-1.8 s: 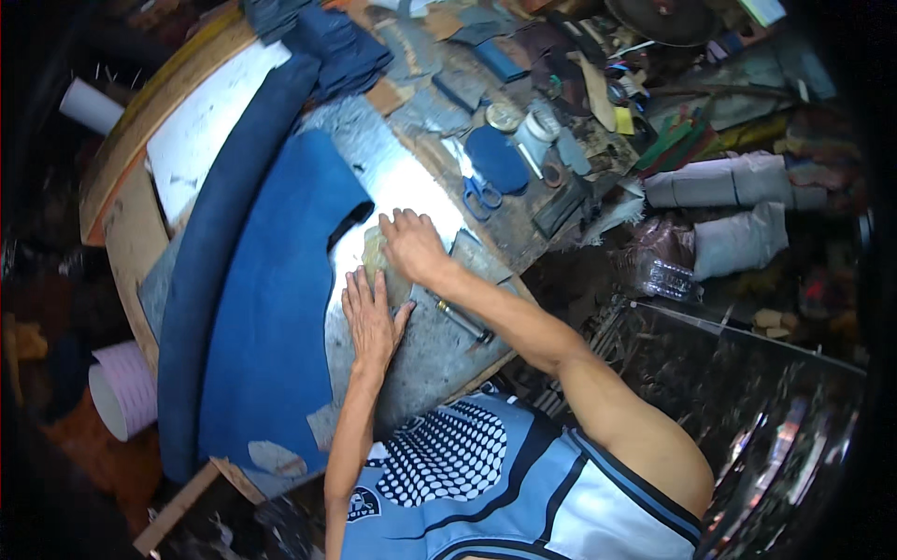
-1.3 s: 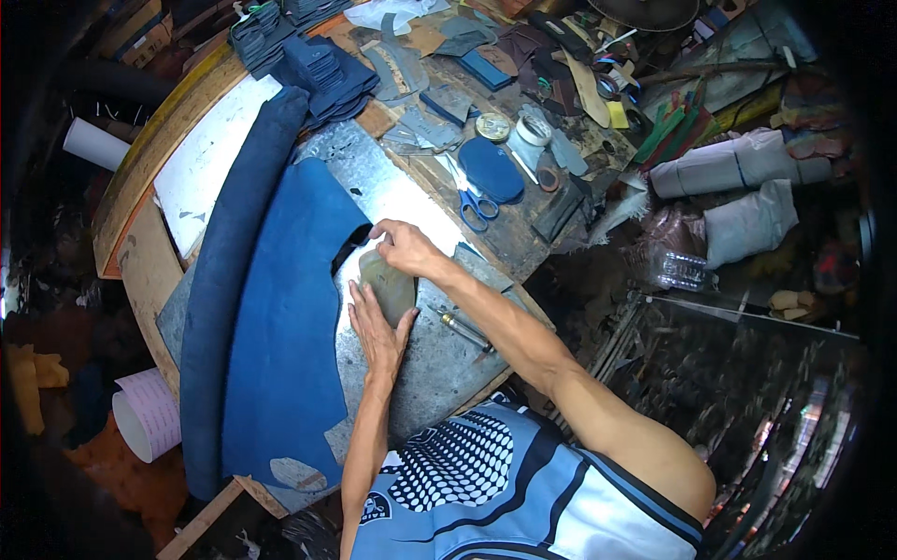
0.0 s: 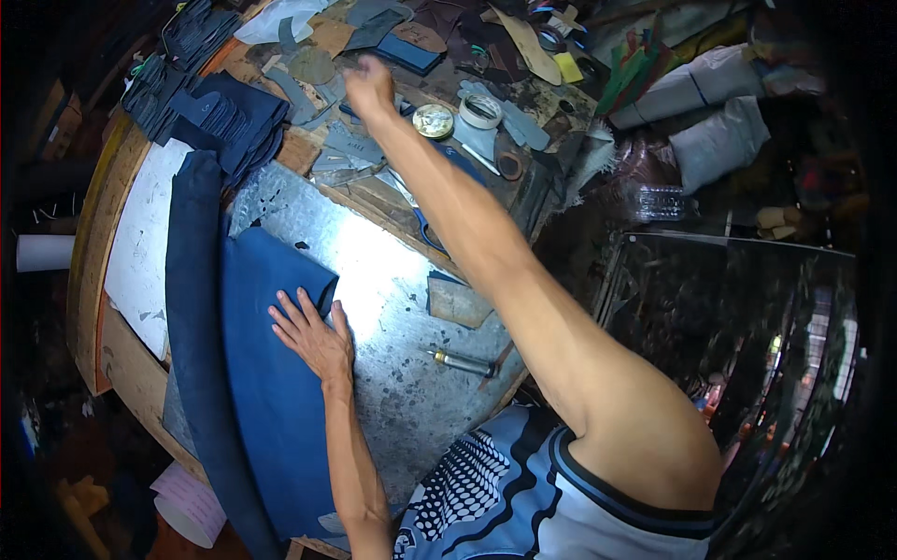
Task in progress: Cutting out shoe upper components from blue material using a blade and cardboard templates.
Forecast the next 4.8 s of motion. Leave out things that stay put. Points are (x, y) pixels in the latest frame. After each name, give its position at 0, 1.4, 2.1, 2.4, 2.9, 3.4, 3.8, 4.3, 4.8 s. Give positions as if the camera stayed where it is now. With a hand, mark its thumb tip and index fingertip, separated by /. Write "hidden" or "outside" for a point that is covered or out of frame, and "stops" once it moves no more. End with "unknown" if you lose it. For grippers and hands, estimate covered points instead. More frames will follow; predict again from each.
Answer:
brown template with handwriting: (419, 38) (419, 38) (419, 38) (419, 38) (419, 38) (419, 38) (416, 31) (443, 39) (446, 56)
pale grey oval template: hidden hidden hidden hidden hidden hidden hidden (432, 6) (423, 33)
right hand: (349, 71)/(361, 58) (539, 344)/(542, 339) (431, 120)/(430, 111) (374, 121)/(365, 88) (367, 131)/(353, 106) (361, 133)/(349, 111) (399, 46)/(411, 33) (443, 17)/(437, 16) (426, 32)/(425, 36)

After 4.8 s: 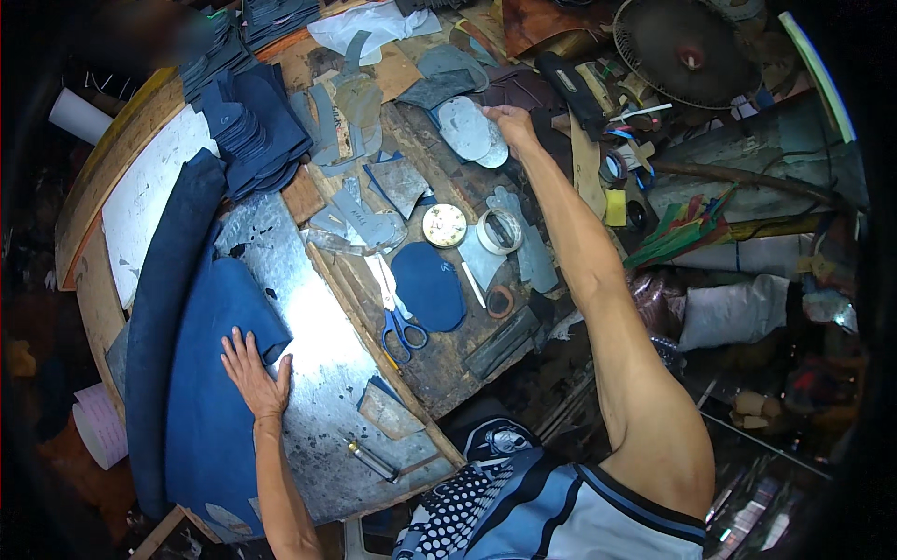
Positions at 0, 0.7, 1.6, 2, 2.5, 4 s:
brown template with handwriting: (492, 146) (499, 122) (515, 180) (510, 227) (414, 509) (248, 486)
pale grey oval template: (464, 127) (442, 147) stops
right hand: (484, 110)/(482, 114) (518, 102)/(512, 99) (522, 120)/(449, 141) (496, 177)/(477, 195) (411, 499)/(400, 461) (248, 476)/(242, 467)

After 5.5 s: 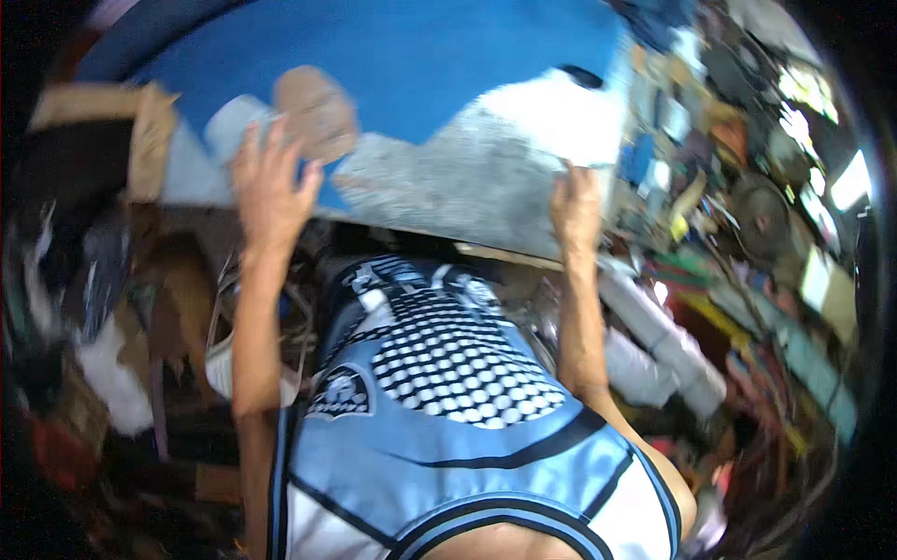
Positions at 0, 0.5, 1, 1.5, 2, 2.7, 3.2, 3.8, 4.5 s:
metal-handled cutting knife: hidden (569, 174) (301, 178) (302, 174) (300, 167) (308, 175) (332, 193) (351, 192) (350, 177)
left hand: (311, 163)/(297, 143) (283, 144)/(283, 130) (288, 142)/(286, 126) (291, 136)/(290, 121) (296, 137)/(294, 113) (301, 135)/(300, 110) (298, 136)/(295, 108) (301, 135)/(301, 110) (322, 162)/(296, 116)
right hand: (557, 178)/(561, 161) (555, 186)/(563, 158) (333, 174)/(313, 157) (330, 167)/(312, 153) (336, 160)/(316, 148) (339, 169)/(327, 151) (344, 189)/(341, 167) (365, 192)/(355, 170) (370, 172)/(350, 162)

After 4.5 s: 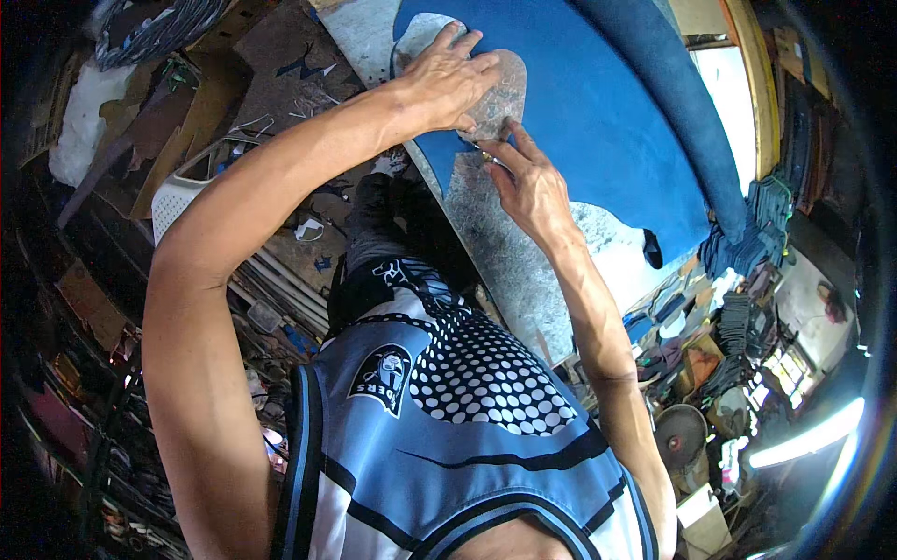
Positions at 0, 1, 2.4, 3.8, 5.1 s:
metal-handled cutting knife: (489, 155) (502, 156) hidden (471, 70) (485, 57)
left hand: (460, 123)/(483, 75) (470, 130)/(480, 75) (483, 116)/(496, 78) (487, 145)/(485, 126) (485, 128)/(488, 110)
right hand: (492, 168)/(487, 145) (513, 164)/(502, 147) (372, 180)/(363, 134) (493, 77)/(477, 68) (511, 55)/(494, 46)

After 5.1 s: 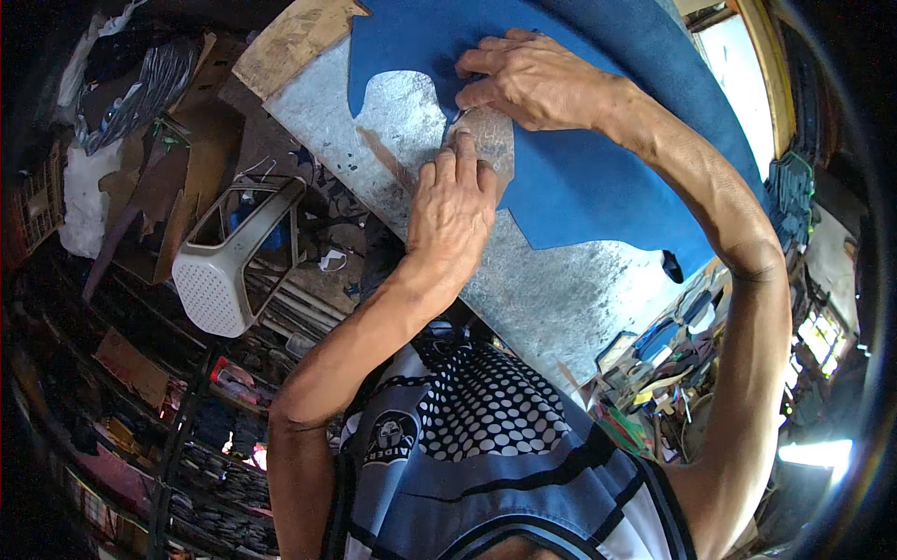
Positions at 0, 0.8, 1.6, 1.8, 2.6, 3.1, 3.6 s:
metal-handled cutting knife: (461, 112) (479, 97) (497, 92) (498, 93) (501, 98) (513, 106) (515, 117)
left hand: (474, 191)/(476, 168) (468, 183)/(482, 147) (466, 184)/(482, 148) unknown
right hand: (489, 105)/(469, 95) (507, 96)/(483, 88) (512, 93)/(495, 82) (515, 92)/(499, 81) (523, 105)/(508, 89) (533, 119)/(516, 100) (525, 129)/(518, 113)

